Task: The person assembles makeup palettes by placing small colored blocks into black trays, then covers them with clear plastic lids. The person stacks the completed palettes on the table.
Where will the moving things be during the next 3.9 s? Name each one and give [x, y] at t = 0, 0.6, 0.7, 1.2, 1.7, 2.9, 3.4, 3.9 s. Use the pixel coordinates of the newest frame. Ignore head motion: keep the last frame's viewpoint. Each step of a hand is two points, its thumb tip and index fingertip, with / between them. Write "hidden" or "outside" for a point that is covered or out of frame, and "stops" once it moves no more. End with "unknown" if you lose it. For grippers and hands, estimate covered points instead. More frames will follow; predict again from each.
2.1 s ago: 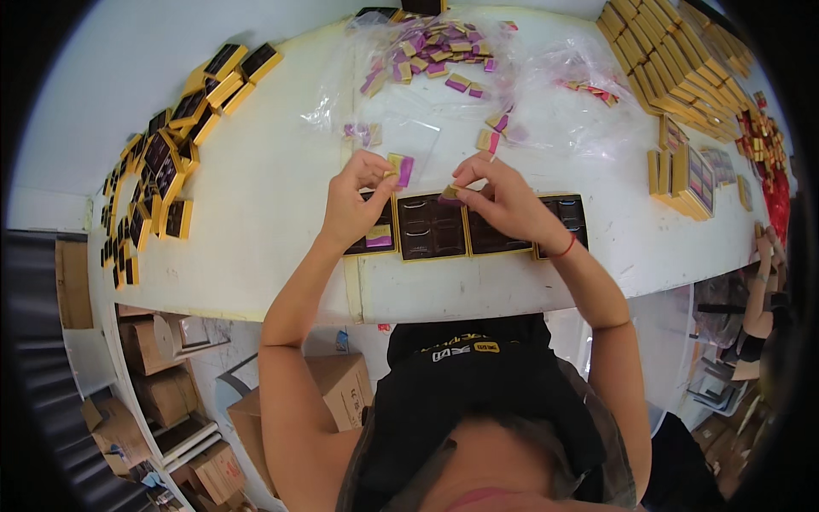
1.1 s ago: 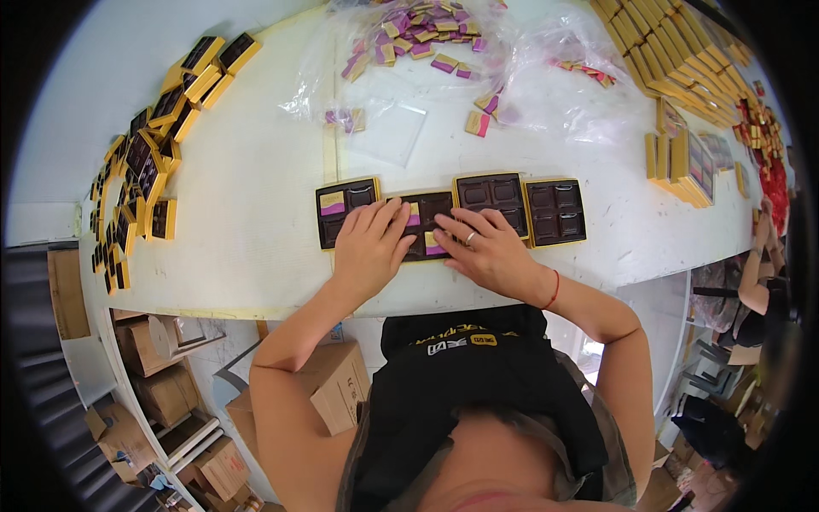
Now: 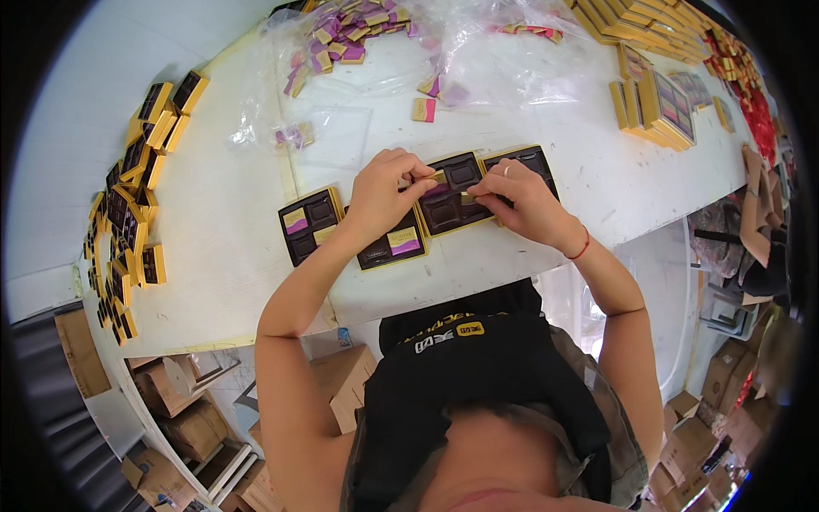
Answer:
purple and gold block: [470, 198] [475, 215] stops
purple and gold block: hidden hidden hidden [352, 60] [401, 116] [517, 173] [510, 183] [510, 183]
purple and gold block: hidden hidden hidden [412, 29] [520, 138] [536, 197] [540, 202] [545, 206]
pink and gold block: [424, 110] [424, 110] [424, 110] [424, 110] [424, 110] [424, 110] [423, 108] [401, 167]
left hand: [430, 185]/[426, 176] [436, 205]/[423, 168] [399, 135]/[390, 115] [361, 69]/[355, 57] [390, 123]/[376, 100] [510, 214]/[514, 164] [435, 116]/[418, 98] [397, 185]/[380, 154]
right hand: [483, 200]/[477, 195] [475, 223]/[468, 197] [443, 161]/[429, 142] [417, 32]/[417, 26] [530, 151]/[528, 141] [547, 202]/[539, 187] [505, 182]/[497, 163] [530, 33]/[524, 26]

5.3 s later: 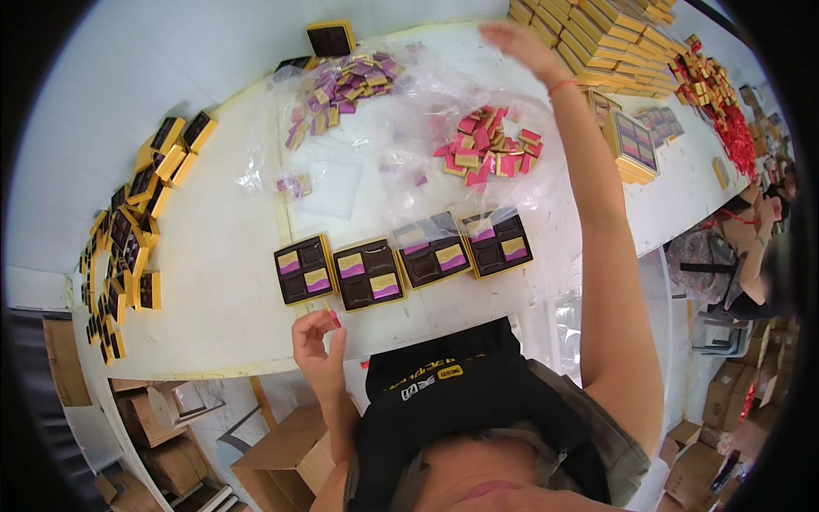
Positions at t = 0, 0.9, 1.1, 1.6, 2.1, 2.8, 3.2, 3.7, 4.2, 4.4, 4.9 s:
pink and gold block: [333, 320] [308, 334] [304, 326] [297, 308] [292, 294] [295, 289] [303, 285] [299, 287] stops
pink and gold block: hidden hidden hidden hidden [479, 130] [309, 254] stops
pink and gold block: hidden hidden hidden hidden hidden hidden hidden hidden [438, 137] [435, 148] [414, 166]
pink and gold block: hidden hidden hidden hidden hidden hidden hidden hidden [473, 110] [479, 117] [445, 160]
clear plastic bag of pink blocks: [484, 143] [479, 119] stops
left hand: [342, 329]/[320, 313] [315, 359]/[292, 326] outside/[225, 509] outside [299, 302]/[286, 278] [316, 307]/[300, 281] [317, 302]/[306, 283] [345, 268]/[333, 252] [440, 158]/[433, 147] [442, 155]/[435, 146] [411, 165]/[410, 159]
right hand: [487, 46]/[475, 37] [516, 4]/[528, 2] [489, 81]/[497, 78] [477, 135]/[483, 125] [483, 138]/[482, 127] [334, 239]/[314, 234] [323, 249]/[314, 247] [397, 173]/[397, 172] [464, 121]/[465, 108] [482, 118]/[479, 106] [452, 161]/[446, 151]

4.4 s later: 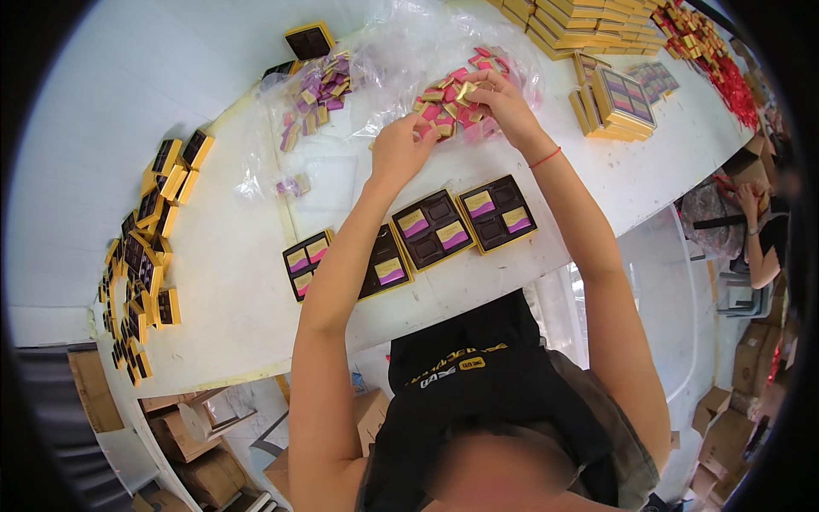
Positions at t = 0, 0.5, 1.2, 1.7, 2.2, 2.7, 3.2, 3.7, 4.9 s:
pink and gold block: [425, 129] [404, 149] [366, 280] stops
pink and gold block: [466, 93] [433, 141] [376, 245] stops
pink and gold block: hidden hidden hidden hidden [429, 128] [431, 205] [421, 237] [425, 247] [426, 252]
pink and gold block: hidden hidden hidden hidden hidden [441, 128] [440, 197] [437, 211] [443, 213]
left hand: [433, 136]/[426, 128] [402, 149]/[400, 144] [369, 285]/[361, 272] [382, 271]/[372, 251] [441, 139]/[425, 126] [429, 219]/[434, 189] [415, 252]/[423, 234] [420, 260]/[420, 239] [450, 137]/[433, 131]
right hand: [466, 93]/[461, 82] [440, 139]/[433, 129] [392, 244]/[383, 237] [425, 167]/[414, 157] [442, 120]/[448, 117] [441, 134]/[446, 117] [445, 202]/[432, 192] [448, 205]/[440, 204] [467, 117]/[478, 106]

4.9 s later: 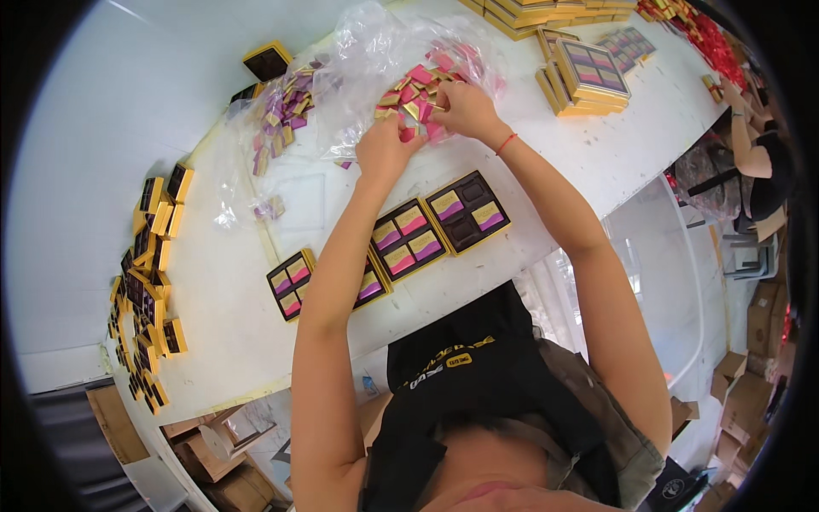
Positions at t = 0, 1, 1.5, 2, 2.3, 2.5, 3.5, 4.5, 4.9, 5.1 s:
black and gold palette tray: [467, 211] [467, 211] [476, 218] [471, 220] [471, 220] [471, 220] [485, 230] [498, 195] stops
pink and gold block: [406, 132] [467, 227] [456, 233] stops
pink and gold block: [438, 102] [475, 190] [457, 198] stops
clear plastic lid: [298, 207] [298, 207] [305, 198] [427, 240] [477, 221] [475, 221] [476, 231] [498, 194] stops
stack of clear plastic lids: hidden hidden hidden hidden hidden hidden hidden [575, 289] [617, 298] [645, 297]
left hand: [417, 137]/[400, 133] [458, 242]/[458, 221] [367, 214]/[349, 203] [394, 282]/[396, 287] [443, 278]/[431, 259] [460, 278]/[447, 250] [441, 271]/[431, 242] [441, 255]/[434, 232] [430, 266]/[426, 247] [443, 273]/[437, 253]
right hand: [432, 114]/[443, 101] [482, 189]/[469, 185] [487, 248]/[476, 195] [451, 291]/[427, 215] [499, 250]/[459, 193] [505, 251]/[455, 199] [484, 270]/[498, 216] [578, 288]/[581, 304] [623, 313]/[625, 316] [662, 315]/[658, 313]

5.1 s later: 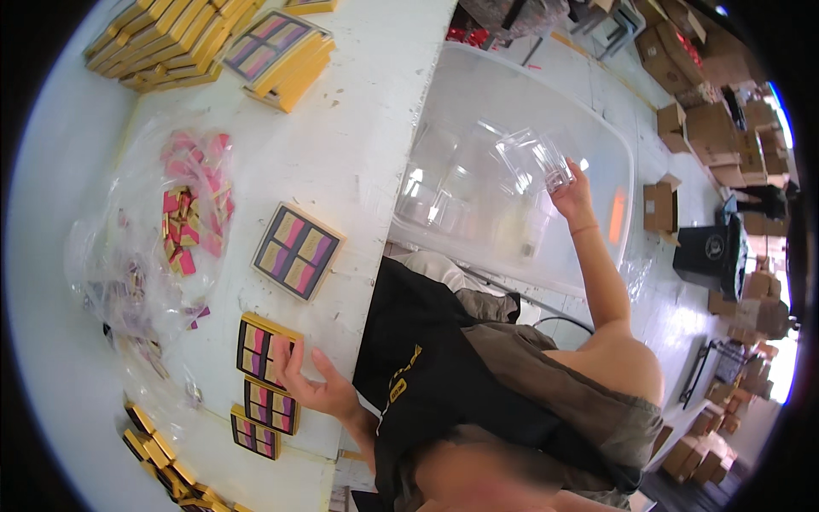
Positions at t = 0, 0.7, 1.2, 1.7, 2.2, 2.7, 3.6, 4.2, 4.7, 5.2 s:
black and gold palette tray: [256, 433] [256, 433] [256, 433] [256, 433] [256, 433] [256, 433] [256, 433] [256, 433] [250, 433] [242, 442]
black and gold palette tray: [271, 403] [271, 403] [271, 403] [271, 403] [271, 403] [265, 393] [268, 381] stops
black and gold palette tray: [269, 349] [269, 349] [269, 349] [263, 344] [263, 325] stops
stack of clear plastic lids: [534, 160] [280, 422] [280, 458] [284, 447] [295, 460] [293, 465] [270, 473] [284, 478] [289, 469] [348, 372]
clear plastic lid: hidden [301, 390] [268, 339] [267, 330] stops
clear plastic lid: hidden hidden hidden hidden [262, 405] [267, 385] stops
clear plastic lid: hidden hidden hidden hidden hidden hidden [266, 460] [252, 433] [249, 435] [242, 442]
left hand: [316, 348]/[297, 338] [323, 430]/[283, 396] [308, 473]/[279, 459] [311, 473]/[281, 444] [315, 476]/[295, 459] [311, 484]/[283, 464] [285, 488]/[261, 469] [288, 493]/[279, 482] [294, 485]/[281, 477] [336, 437]/[265, 425]
right hand: [564, 162]/[559, 162] [326, 420]/[244, 390] [296, 363]/[225, 364] [311, 367]/[225, 374] [294, 404]/[232, 419] [311, 396]/[244, 412] [290, 447]/[233, 457] [276, 427]/[231, 432] [285, 431]/[239, 434] [356, 360]/[309, 317]

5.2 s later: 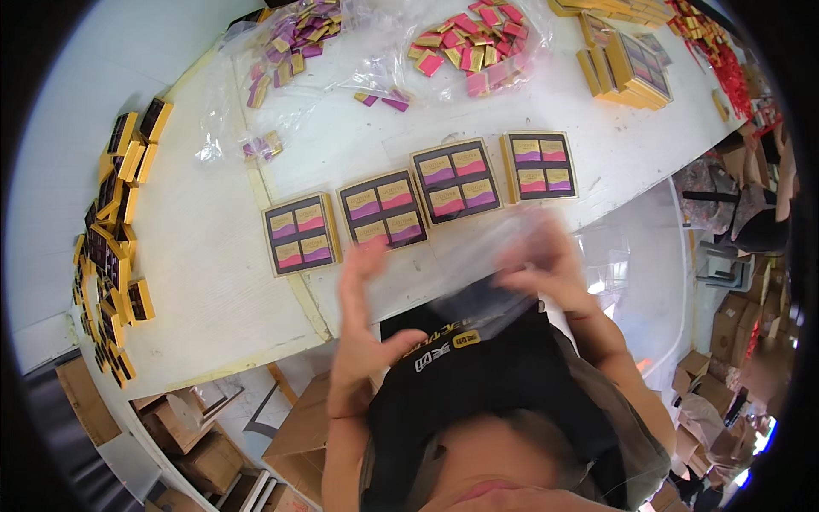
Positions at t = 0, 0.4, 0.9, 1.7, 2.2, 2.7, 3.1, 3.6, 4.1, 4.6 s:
black and gold palette tray: [301, 234] [308, 234] [313, 219] [382, 222] [427, 202] [435, 202] [424, 203] [414, 204] hidden hidden
black and gold palette tray: [456, 180] [456, 180] [456, 180] [451, 188] [491, 142] [491, 142] [491, 142] [496, 147] hidden hidden
black and gold palette tray: [540, 165] [540, 165] [540, 165] [471, 174] [526, 118] [505, 123] [503, 133] [506, 131] [425, 198] [503, 155]
clear plastic lid: [540, 165] [540, 165] [540, 165] [458, 174] [524, 115] [508, 120] [503, 131] [502, 128] [415, 195] [487, 156]
stack of clear plastic lids: [493, 279] [597, 269] hidden hidden hidden hidden hidden hidden hidden hidden
clear plastic lid: [301, 234] [308, 234] [308, 220] [382, 222] [427, 202] [435, 202] [424, 203] [414, 204] hidden hidden
left hand: [413, 321]/[357, 245] [345, 257]/[325, 183] [328, 261]/[299, 173] [376, 243]/[333, 208] [377, 211]/[372, 179] [438, 194]/[391, 131] [466, 231]/[437, 150] [495, 115]/[474, 113] [391, 213]/[349, 160] [453, 177]/[458, 158]
right hand: [513, 276]/[518, 213] [602, 301]/[602, 298] [574, 208]/[597, 161] [497, 210]/[447, 137] [539, 169]/[513, 86] [529, 173]/[495, 89] [527, 173]/[493, 101] [525, 136]/[540, 95] [450, 203]/[453, 121] [557, 164]/[536, 129]

